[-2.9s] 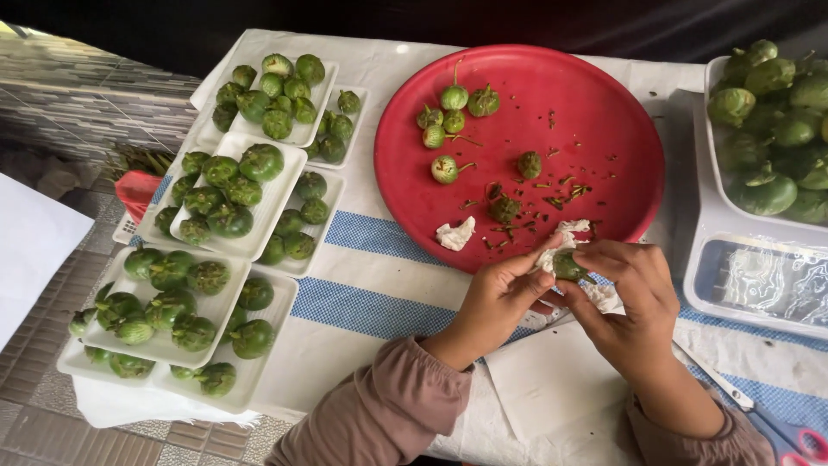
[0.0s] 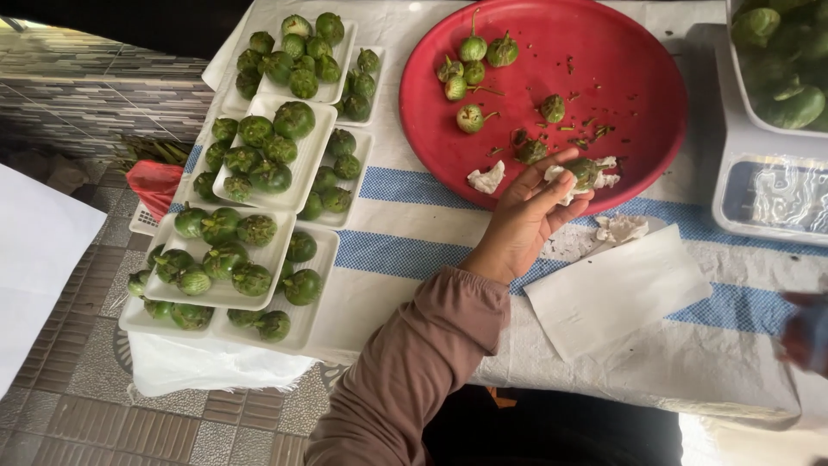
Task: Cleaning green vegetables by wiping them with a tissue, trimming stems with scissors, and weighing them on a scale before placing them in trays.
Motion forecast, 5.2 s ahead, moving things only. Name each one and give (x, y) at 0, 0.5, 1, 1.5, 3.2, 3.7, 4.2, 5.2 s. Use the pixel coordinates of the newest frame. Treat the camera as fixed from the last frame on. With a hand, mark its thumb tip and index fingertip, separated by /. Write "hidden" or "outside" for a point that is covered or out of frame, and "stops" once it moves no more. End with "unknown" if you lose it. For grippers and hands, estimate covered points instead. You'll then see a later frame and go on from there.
small round green eggplant: (582, 173) (588, 175) (591, 176) (593, 178) (586, 173) (596, 180) (601, 184) (633, 183)
crumpled white tissue: (559, 180) (565, 182) (565, 178) (568, 181) (560, 177) (569, 182) (577, 196) (592, 188)
scissors with blue and pink handles: (815, 331) (632, 227) (613, 216) (611, 217) (751, 256) (800, 308) stops
left hand: (568, 175)/(572, 150) (576, 182)/(581, 154) (581, 184)/(586, 158) (585, 188)/(589, 157) (574, 175)/(578, 152) (581, 176)/(582, 159) (582, 178)/(589, 170) (579, 185)/(568, 187)
right hand: (783, 310)/(766, 288) (601, 281)/(617, 250) (597, 269)/(605, 244) (595, 267)/(606, 249) (740, 311)/(758, 245) unknown

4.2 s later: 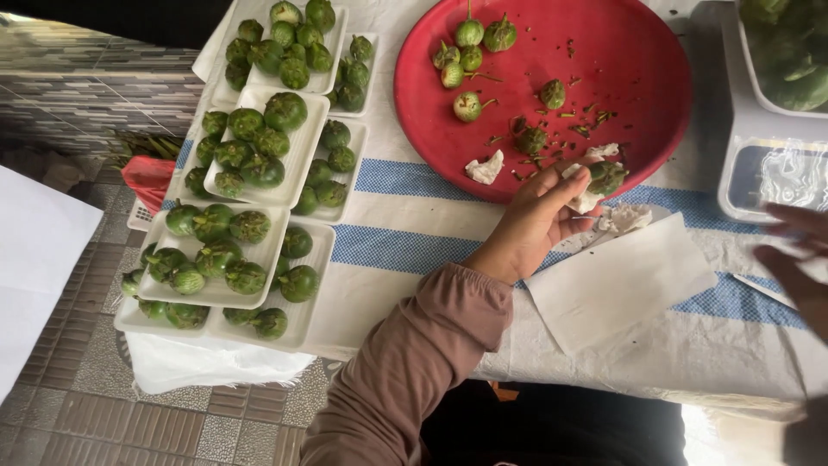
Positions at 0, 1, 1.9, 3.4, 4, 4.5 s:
small round green eggplant: (605, 177) (639, 176) (616, 186) (611, 181) (604, 191) (607, 177)
crumpled white tissue: (581, 190) (596, 181) (597, 178) (591, 174) stops
left hand: (586, 171)/(593, 162) (582, 179)/(571, 181) (611, 197)/(592, 160) (593, 187)/(591, 171) (582, 186)/(584, 175) (582, 190)/(580, 173)
right hand: (757, 251)/(772, 207) (637, 194)/(645, 160) (609, 203)/(623, 165) (598, 201)/(619, 165) (602, 206)/(603, 176) (605, 199)/(619, 164)

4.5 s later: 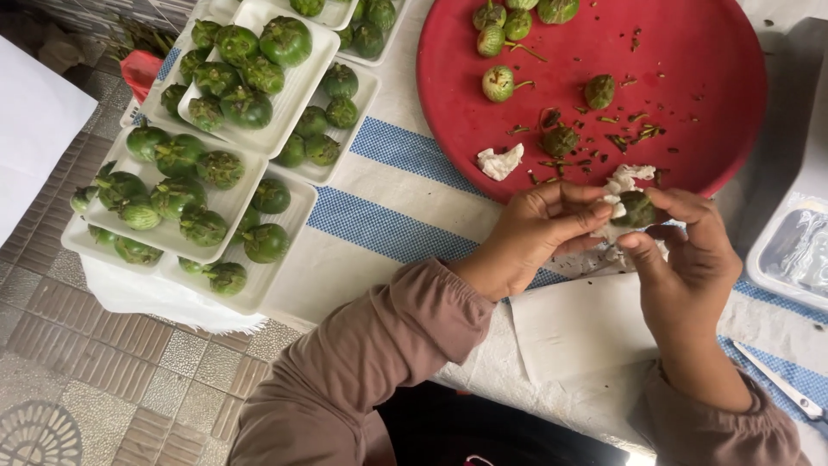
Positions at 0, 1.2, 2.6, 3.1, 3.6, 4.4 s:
crumpled white tissue: (613, 206) (614, 229) (613, 219) (616, 216) (620, 217) (613, 220)
left hand: (601, 217)/(604, 196) (602, 212)/(607, 203) (606, 218)/(617, 187) (614, 224)/(613, 207) (614, 221)/(612, 209) (618, 230)/(610, 209)
right hand: (624, 235)/(653, 199) (637, 254)/(673, 173) (631, 233)/(665, 199) (618, 236)/(660, 212) (626, 240)/(658, 209) (641, 232)/(644, 195)

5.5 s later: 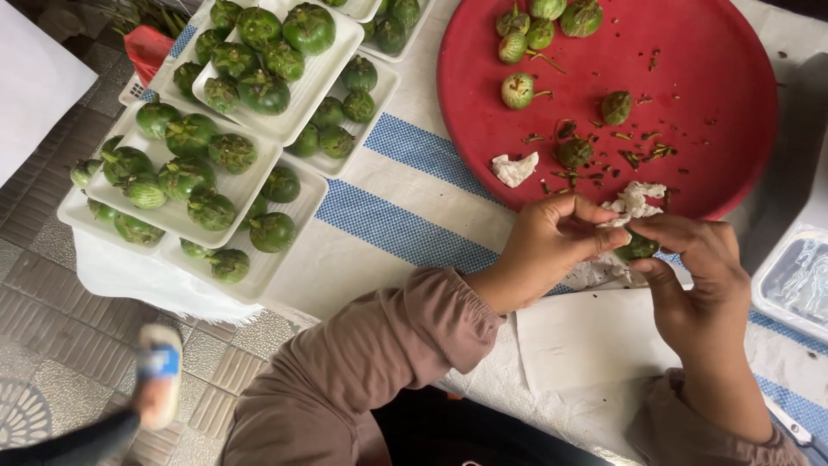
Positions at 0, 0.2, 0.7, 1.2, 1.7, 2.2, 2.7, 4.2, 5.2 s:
small round green eggplant: (638, 243) (637, 248) (642, 234) (639, 243) (645, 234) (647, 232) (646, 242) (634, 243) outside
crumpled white tissue: (616, 225) (616, 231) (616, 228) (613, 239) (611, 213) (616, 215) (618, 232) (635, 221) (627, 225)
right hand: (633, 256)/(637, 228) (641, 263)/(636, 231) (629, 254)/(660, 223) (656, 255)/(647, 220) (651, 246)/(661, 218) (681, 241)/(668, 213) (644, 255)/(652, 216) (621, 262)/(643, 225) outside

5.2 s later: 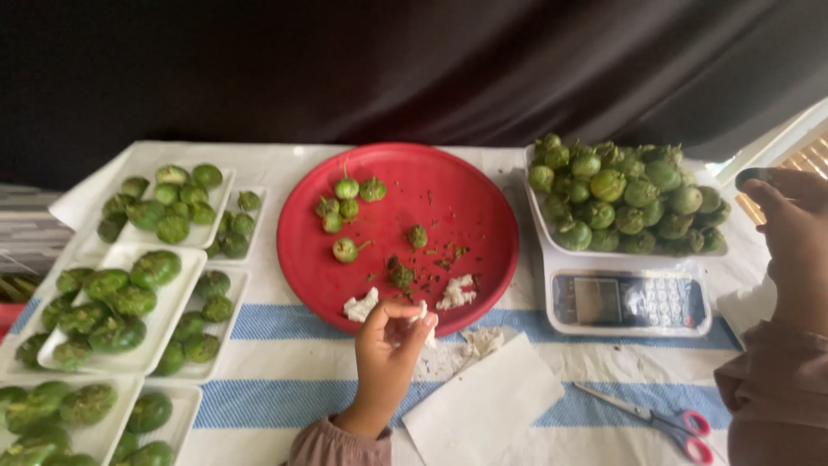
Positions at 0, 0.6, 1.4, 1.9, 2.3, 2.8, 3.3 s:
small round green eggplant: (753, 179) (691, 159) (672, 151) hidden hidden hidden hidden
crumpled white tissue: (423, 320) (418, 319) (419, 310) (443, 312) (437, 331) (451, 320) (442, 321)
left hand: (431, 321)/(419, 318) (423, 315)/(412, 313) (426, 309)/(416, 307) (434, 315)/(429, 298) (441, 330)/(442, 302) (439, 331)/(447, 315) (418, 327)/(440, 322)
right hand: (749, 180)/(763, 176) (689, 163)/(697, 152) (684, 153)/(687, 148) unknown

